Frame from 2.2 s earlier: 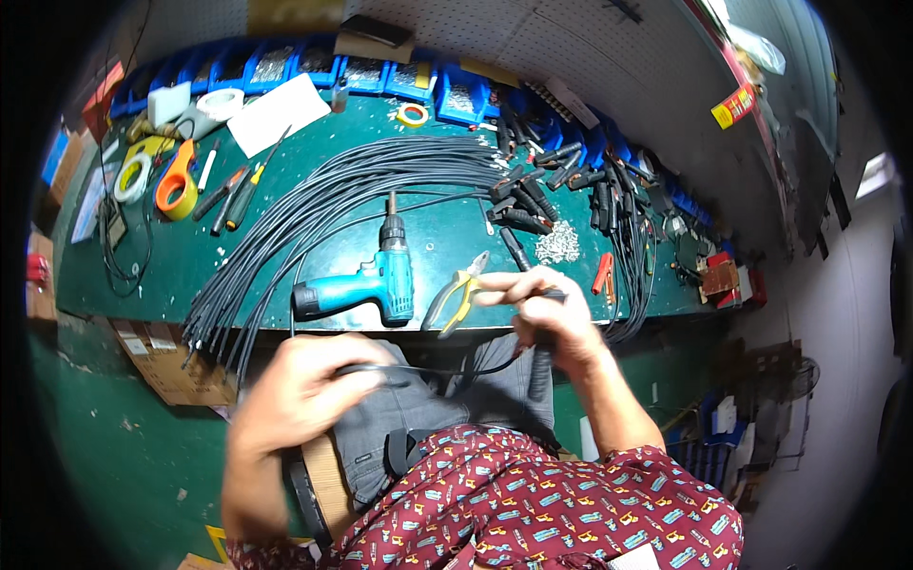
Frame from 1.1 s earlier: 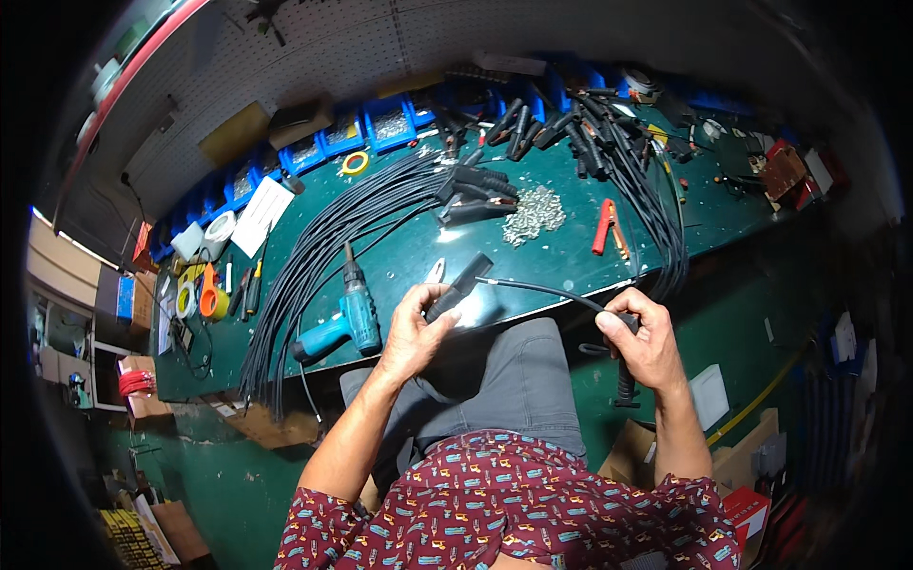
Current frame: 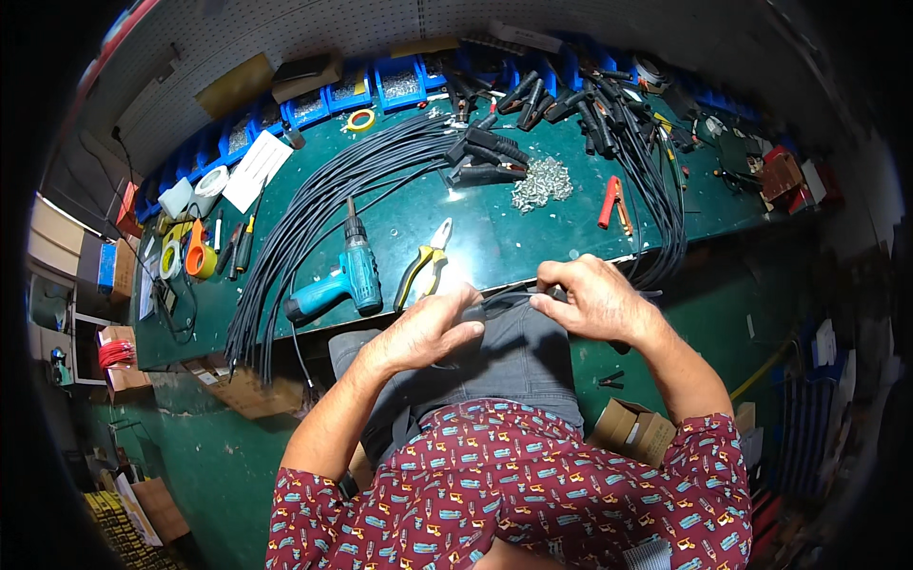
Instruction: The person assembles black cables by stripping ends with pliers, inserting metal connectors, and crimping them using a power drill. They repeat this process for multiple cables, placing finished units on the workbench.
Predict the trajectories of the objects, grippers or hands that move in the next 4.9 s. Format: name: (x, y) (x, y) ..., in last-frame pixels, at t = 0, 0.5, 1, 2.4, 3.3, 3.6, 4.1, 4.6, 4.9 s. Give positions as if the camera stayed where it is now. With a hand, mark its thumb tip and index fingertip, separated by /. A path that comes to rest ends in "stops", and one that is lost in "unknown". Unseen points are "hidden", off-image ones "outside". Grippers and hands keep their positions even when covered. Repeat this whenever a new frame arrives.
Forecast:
black cable with battery clamp: (553, 294) (553, 293) (544, 282) (483, 299) (572, 237) (563, 247) (547, 302) (526, 364) (522, 337)
black clamp handle sleeve: (478, 306) (488, 312) (497, 297) (434, 328) (510, 287) (510, 283) (507, 317) (515, 349) (506, 340)
left hand: (478, 326)/(474, 305) (483, 339)/(480, 326) (499, 323)/(495, 302) (442, 344)/(441, 308) (509, 295)/(523, 312) (513, 301)/(504, 298) (501, 340)/(508, 318) (505, 361)/(513, 361) (498, 332)/(516, 349)
right hand: (540, 304)/(550, 294) (545, 306)/(556, 294) (532, 296)/(542, 274) (464, 308)/(457, 283) (611, 163)/(566, 185) (597, 178)/(556, 199) (570, 196)/(515, 243) (521, 281)/(504, 334) (552, 239)/(495, 276)

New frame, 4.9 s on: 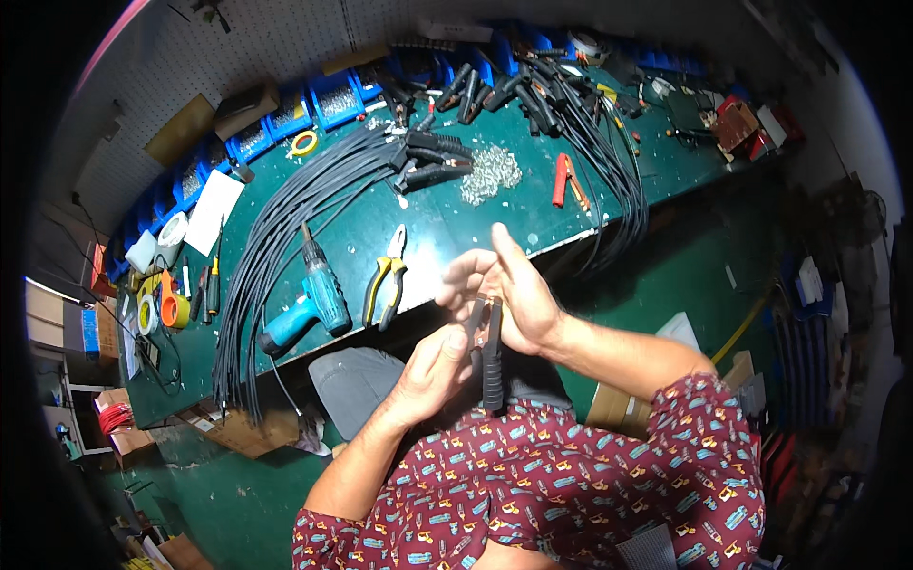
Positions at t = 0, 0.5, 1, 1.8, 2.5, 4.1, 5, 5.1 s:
black cable with battery clamp: (488, 331) (536, 238) (710, 81) hidden hidden hidden hidden hidden
black clamp handle sleeve: (471, 336) (510, 238) hidden hidden hidden hidden hidden hidden
black battery clamp: (434, 172) (434, 172) (434, 172) (438, 153) (466, 213) (434, 274) (462, 218) (470, 218)
black cable: hidden hidden hidden hidden (318, 235) (387, 232) (338, 329) (335, 323)
left hand: (462, 330)/(486, 344) (416, 386)/(406, 390) (432, 383)/(423, 390) (453, 316)/(452, 306) (300, 257)/(296, 254) (417, 294)/(427, 310) (277, 407)/(274, 404) (256, 405)/(253, 400)
right hand: (501, 228)/(449, 275) (567, 182)/(529, 202) (716, 55)/(712, 59) (452, 159)/(455, 136) (475, 223)/(477, 225) (451, 263)/(435, 283) (481, 187)/(454, 206) (491, 187)/(463, 205)

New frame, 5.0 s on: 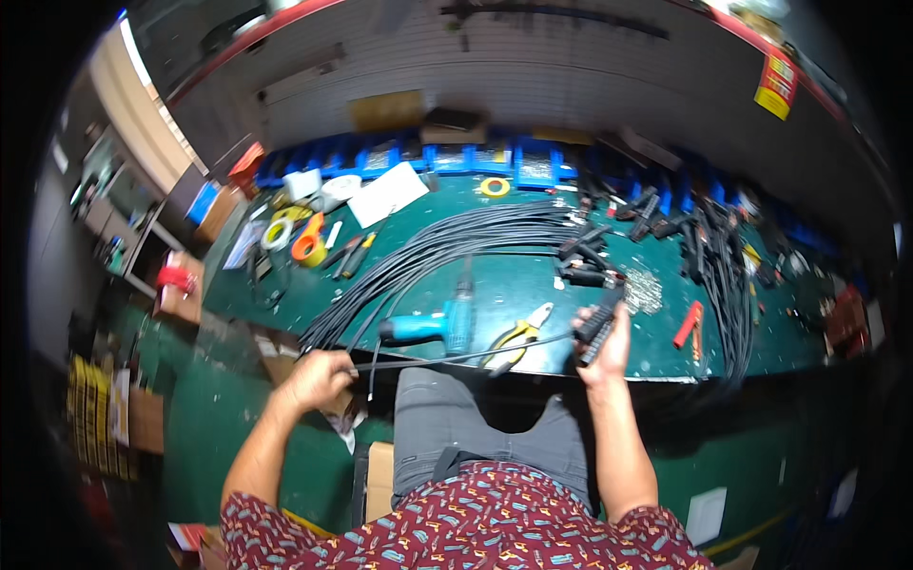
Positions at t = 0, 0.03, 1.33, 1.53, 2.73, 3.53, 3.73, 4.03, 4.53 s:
black battery clamp: (601, 322) (607, 325) (568, 330) (569, 327) (558, 309) stops
black cable: (456, 358) (457, 352) (407, 347) (410, 356) (398, 345) (403, 347) stops
black clamp handle sleeve: (588, 331) (595, 332) (551, 336) (554, 336) (618, 329) (583, 334) (574, 340) (564, 363) hidden
left hand: (359, 385)/(358, 381) (342, 372)/(342, 367) (566, 338)/(557, 327) (563, 340)/(559, 321) (547, 340)/(549, 332) (563, 350)/(553, 339) (560, 357)/(549, 346) (544, 379)/(533, 368) (543, 359)/(545, 359)
right hand: (625, 302)/(598, 308) (632, 306)/(605, 311) (588, 326)/(564, 338) (578, 325)/(559, 337) (642, 318)/(624, 301) (595, 335)/(596, 316) (597, 336)/(604, 331) (605, 341)/(602, 344) (580, 322)/(575, 328)

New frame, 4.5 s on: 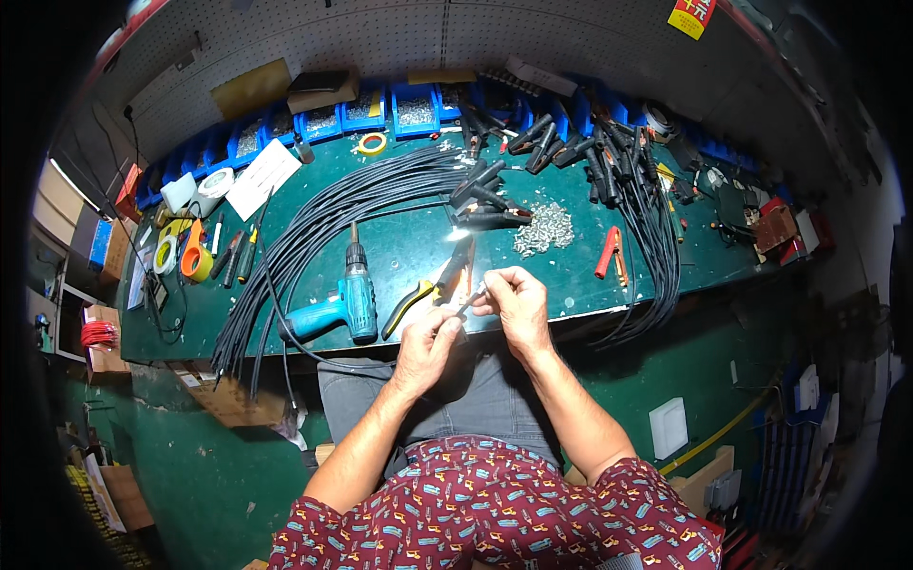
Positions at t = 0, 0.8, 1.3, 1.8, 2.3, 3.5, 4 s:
left hand: (457, 320)/(460, 319) (450, 318)/(448, 326) (448, 311)/(452, 302) (449, 303)/(461, 303) (456, 303)/(463, 300) (443, 300)/(452, 308) (456, 303)/(461, 295)
right hand: (489, 274)/(485, 280) (471, 238)/(478, 244) (458, 253)/(472, 245) (461, 258)/(477, 251) (458, 266)/(477, 256) (522, 257)/(528, 253) (482, 286)/(480, 282)

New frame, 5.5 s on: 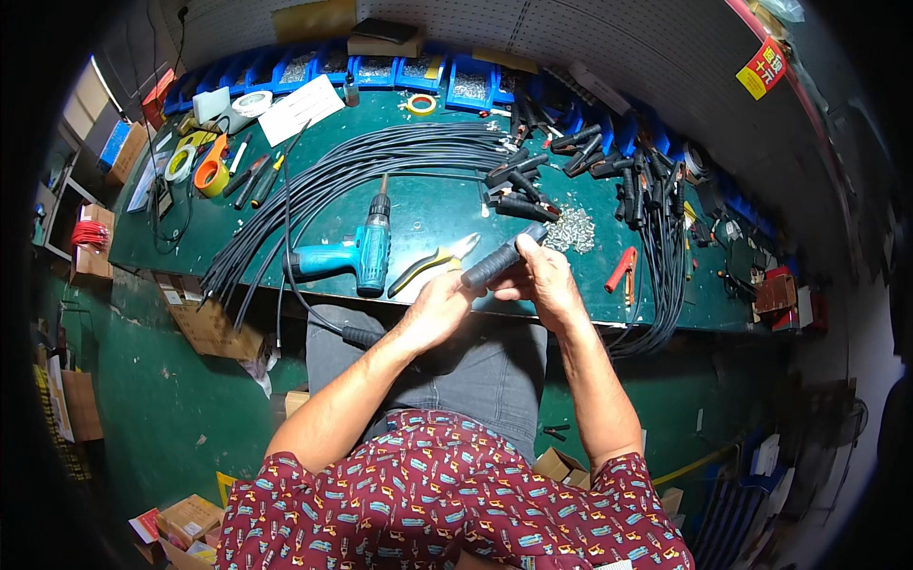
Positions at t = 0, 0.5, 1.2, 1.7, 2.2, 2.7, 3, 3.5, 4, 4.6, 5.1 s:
left hand: (474, 286)/(481, 291) (465, 287)/(482, 284) (475, 278)/(480, 290) (477, 281)/(484, 287) (478, 285)/(493, 288) (486, 282)/(497, 285) (485, 284)/(497, 282) (484, 280)/(495, 293) (486, 289)/(495, 292) (473, 287)/(486, 284) (474, 287)/(490, 266)
right hand: (524, 237)/(501, 259) (528, 235)/(502, 257) (536, 234)/(498, 248) (506, 270)/(492, 265) (510, 273)/(497, 272) (512, 274)/(499, 267) (515, 273)/(497, 268) (517, 271)/(500, 268) (517, 267)/(499, 267) (524, 249)/(496, 267) (511, 253)/(492, 270)

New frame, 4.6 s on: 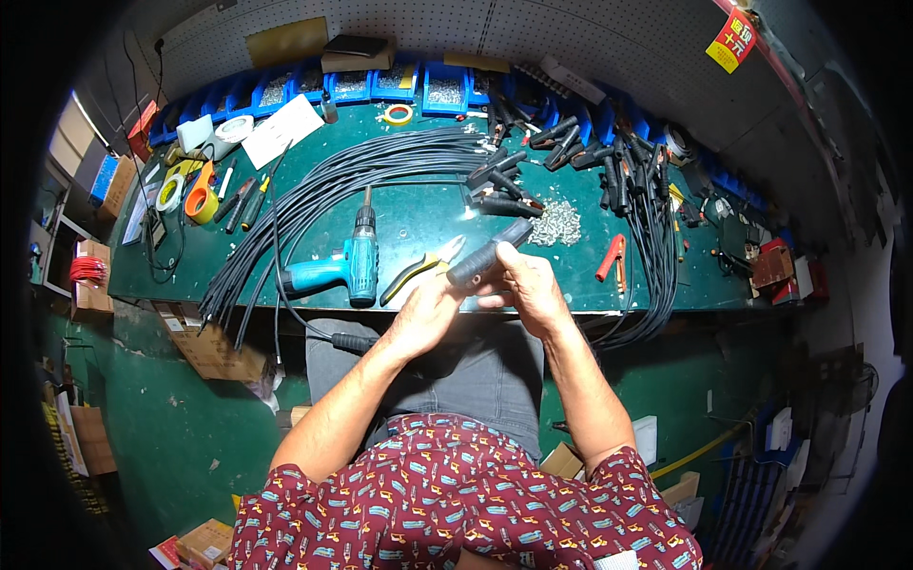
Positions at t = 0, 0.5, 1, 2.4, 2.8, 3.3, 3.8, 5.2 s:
black battery clamp: (489, 254) (482, 258) (482, 257) (471, 242) (561, 219) (563, 231) (550, 230) (510, 259)
black cable: (294, 312) (293, 315) (290, 314) (284, 301) (277, 282) (281, 253) (288, 255) (298, 267)
black clamp handle sleeve: (354, 342) (353, 343) (348, 343) (371, 330) (389, 316) (403, 322) (401, 324) (401, 341)
teal cordless drill: (354, 266) (354, 266) (354, 266) (354, 266) (357, 263) (354, 215) (328, 294) (348, 306)
left hand: (461, 288)/(475, 285) (462, 288)/(476, 266) (465, 287)/(475, 276) (458, 273)/(457, 265) (342, 279)/(345, 241) (351, 235)/(338, 189) (342, 322)/(368, 316) (352, 335)/(371, 344)
right hand: (506, 246)/(482, 267) (494, 251)/(478, 270) (494, 252)/(480, 271) (452, 261)/(451, 248) (536, 233)/(520, 217) (539, 259)/(513, 241) (527, 262)/(501, 245) (504, 290)/(473, 268)

